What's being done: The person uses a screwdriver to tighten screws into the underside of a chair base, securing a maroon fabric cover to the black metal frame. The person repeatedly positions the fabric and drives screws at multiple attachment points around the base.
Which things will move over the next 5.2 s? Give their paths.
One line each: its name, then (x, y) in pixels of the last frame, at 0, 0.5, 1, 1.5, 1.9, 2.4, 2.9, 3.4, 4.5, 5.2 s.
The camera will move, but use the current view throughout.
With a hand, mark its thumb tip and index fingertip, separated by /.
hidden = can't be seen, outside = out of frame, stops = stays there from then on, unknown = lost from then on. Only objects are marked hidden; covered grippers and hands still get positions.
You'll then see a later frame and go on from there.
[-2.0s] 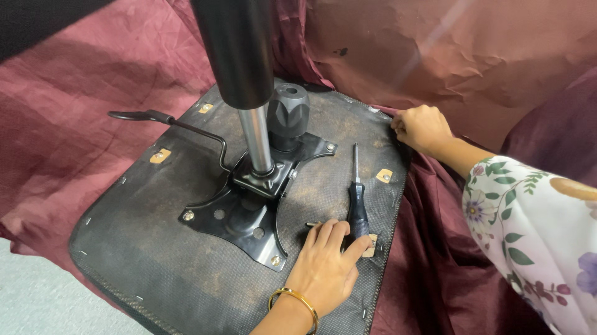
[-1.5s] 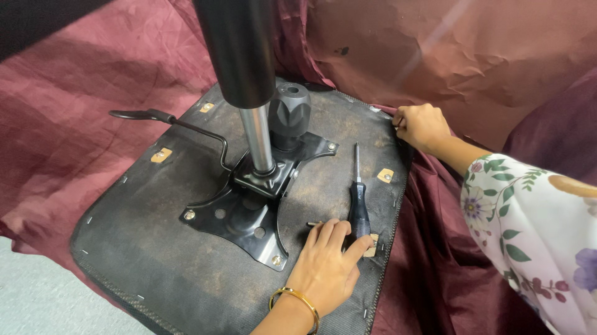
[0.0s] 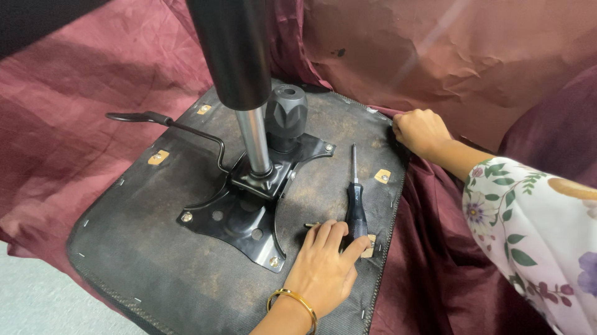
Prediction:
right hand: (398, 135)/(400, 130) (394, 135)/(394, 127) (400, 134)/(387, 127) (400, 130)/(392, 126) (398, 134)/(395, 128) (399, 131)/(399, 126) (398, 135)/(394, 127) (398, 137)/(396, 128) (403, 137)/(399, 132) (398, 136)/(393, 126)

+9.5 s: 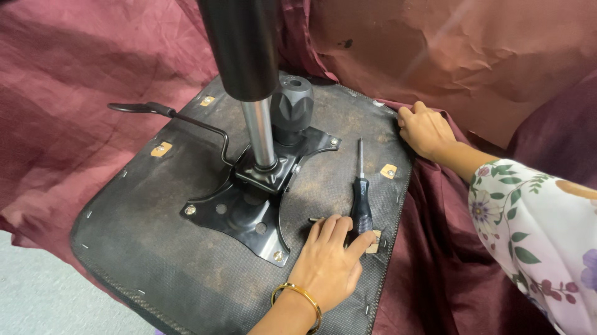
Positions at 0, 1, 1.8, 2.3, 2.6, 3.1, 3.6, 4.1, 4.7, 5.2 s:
black-handled screwdriver: (361, 192) (361, 192) (361, 192) (361, 192) (361, 192) (361, 192) (361, 192) (361, 192) (365, 202) (360, 211)
short metal bolt: (404, 123) (403, 123) hidden hidden hidden hidden (409, 119) (364, 136) (339, 169) (339, 169)
left hand: (356, 262)/(371, 235) (356, 262)/(371, 235) (358, 263)/(371, 236) (358, 262)/(373, 234) (358, 262)/(373, 235) (357, 263)/(372, 235) (358, 263)/(373, 235) (354, 258)/(364, 229) (337, 247)/(354, 226) (332, 236)/(342, 218)
right hand: (402, 131)/(404, 121) (404, 130)/(399, 120) (408, 129)/(403, 122) (404, 126)/(409, 120) (406, 126)/(407, 122) (400, 125)/(408, 118) (409, 117)/(408, 116) (361, 146)/(358, 139) (351, 209)/(342, 199) (357, 205)/(344, 199)

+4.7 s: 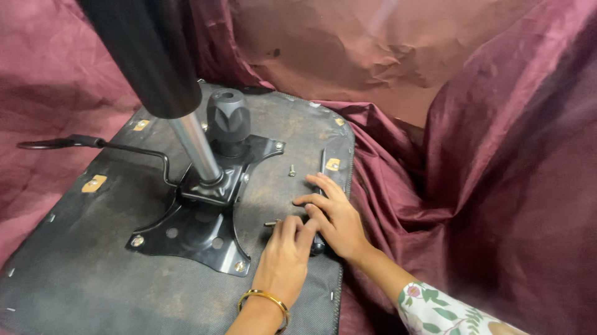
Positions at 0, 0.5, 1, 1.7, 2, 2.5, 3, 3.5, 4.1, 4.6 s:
left hand: (302, 247)/(315, 222) (296, 237)/(303, 217) (295, 228)/(295, 218) (301, 218)/(289, 224) (299, 216)/(287, 227) (282, 212)/(279, 241) (297, 212)/(295, 228) (296, 208)/(297, 196) (294, 158)/(294, 149) (309, 132)/(309, 127)

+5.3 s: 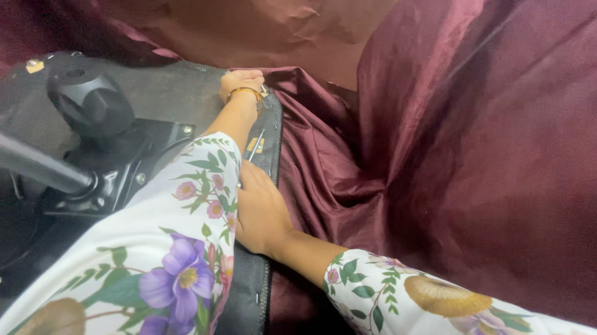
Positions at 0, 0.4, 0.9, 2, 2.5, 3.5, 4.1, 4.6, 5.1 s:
black-handled screwdriver: (246, 169) (242, 173) (243, 174) (241, 175) (242, 175) (218, 193) (207, 196) (218, 187) (197, 134)
long metal bolt: (264, 89) hidden hidden (262, 82) (265, 82) (247, 91) (247, 91) (247, 91) hidden
left hand: (261, 81)/(259, 75) (265, 80)/(266, 77) (270, 83)/(264, 80) (271, 85)/(265, 73) (272, 86)/(265, 70) (182, 155)/(167, 145) (198, 175)/(192, 157) (211, 191)/(194, 167) (216, 204)/(196, 175)
right hand: (215, 206)/(218, 178) (221, 202)/(220, 178) (219, 200)/(220, 177) (219, 198)/(217, 177) (220, 197)/(222, 181) (206, 199)/(205, 187) (186, 271)/(173, 231) (219, 258)/(196, 236) (177, 127)/(180, 97)

